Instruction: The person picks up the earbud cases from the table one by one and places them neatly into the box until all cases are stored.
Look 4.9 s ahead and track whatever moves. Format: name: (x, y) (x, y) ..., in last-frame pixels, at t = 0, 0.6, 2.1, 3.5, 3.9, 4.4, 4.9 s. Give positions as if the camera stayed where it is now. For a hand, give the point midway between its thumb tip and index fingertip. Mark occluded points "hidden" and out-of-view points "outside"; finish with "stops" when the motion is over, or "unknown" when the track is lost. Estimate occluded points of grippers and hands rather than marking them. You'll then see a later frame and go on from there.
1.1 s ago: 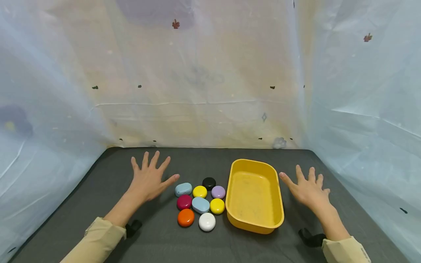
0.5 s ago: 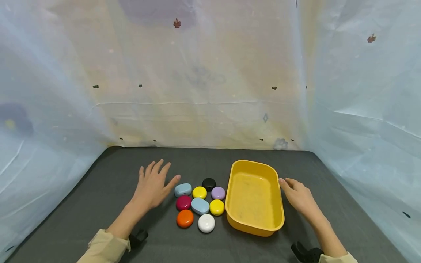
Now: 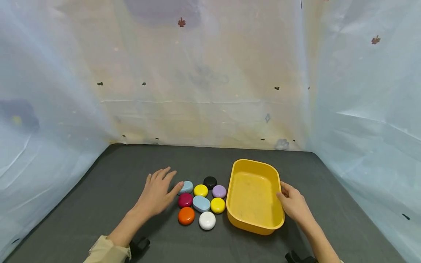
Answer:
yellow plastic box: (255, 197) (258, 208) (258, 211) stops
left hand: (176, 179) (174, 180) (174, 180) (181, 187) (181, 186) (180, 184) (179, 179)
right hand: (276, 188) (276, 196) (275, 200) stops

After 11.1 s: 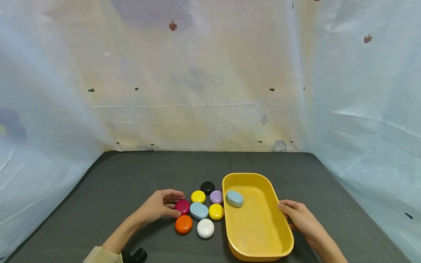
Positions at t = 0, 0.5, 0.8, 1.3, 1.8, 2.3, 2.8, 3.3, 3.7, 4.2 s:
magenta round earbud case: (182, 207) (182, 208) (182, 208) (182, 208) (180, 203) (179, 196) (179, 193) (179, 192) (189, 195) (218, 188)
left hand: (179, 205) (181, 208) (182, 208) (181, 210) (179, 204) (178, 197) (178, 195) (178, 194) (188, 197) (217, 190)

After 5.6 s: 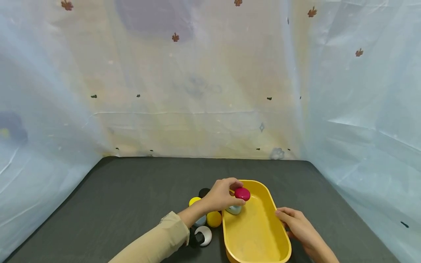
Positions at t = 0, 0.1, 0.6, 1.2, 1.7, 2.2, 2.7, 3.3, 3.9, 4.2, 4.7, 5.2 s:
left hand: (242, 195) (242, 195) (243, 190) (219, 187) (202, 197) (186, 211) (181, 220) (180, 221) (182, 224) (183, 225) (183, 228) (183, 234)

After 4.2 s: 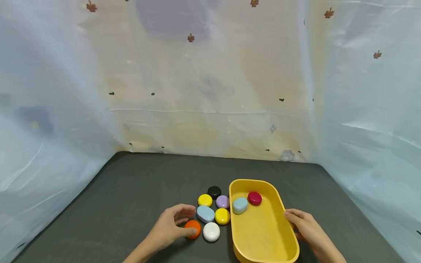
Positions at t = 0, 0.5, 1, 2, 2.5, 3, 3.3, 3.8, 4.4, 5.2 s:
orange round earbud case: (192, 229) (192, 229) (192, 229) (193, 229) (193, 228) (191, 224) (191, 223) (194, 220) (229, 194) (251, 199)
left hand: (194, 220) (194, 223) (193, 229) (193, 231) (194, 228) (192, 223) (192, 223) (194, 220) (229, 196) (252, 201)

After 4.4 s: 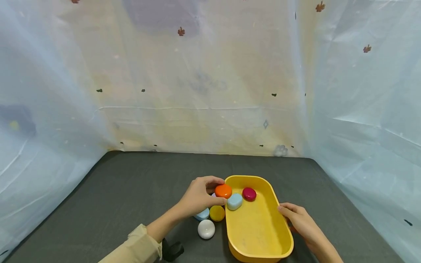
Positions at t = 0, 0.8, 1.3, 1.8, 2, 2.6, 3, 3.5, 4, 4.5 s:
orange round earbud case: (224, 191) (246, 195) (254, 207) stops
left hand: (224, 193) (246, 197) (247, 188) (240, 186) (237, 187) (219, 189) (211, 200) (206, 214) (207, 219) (206, 222)

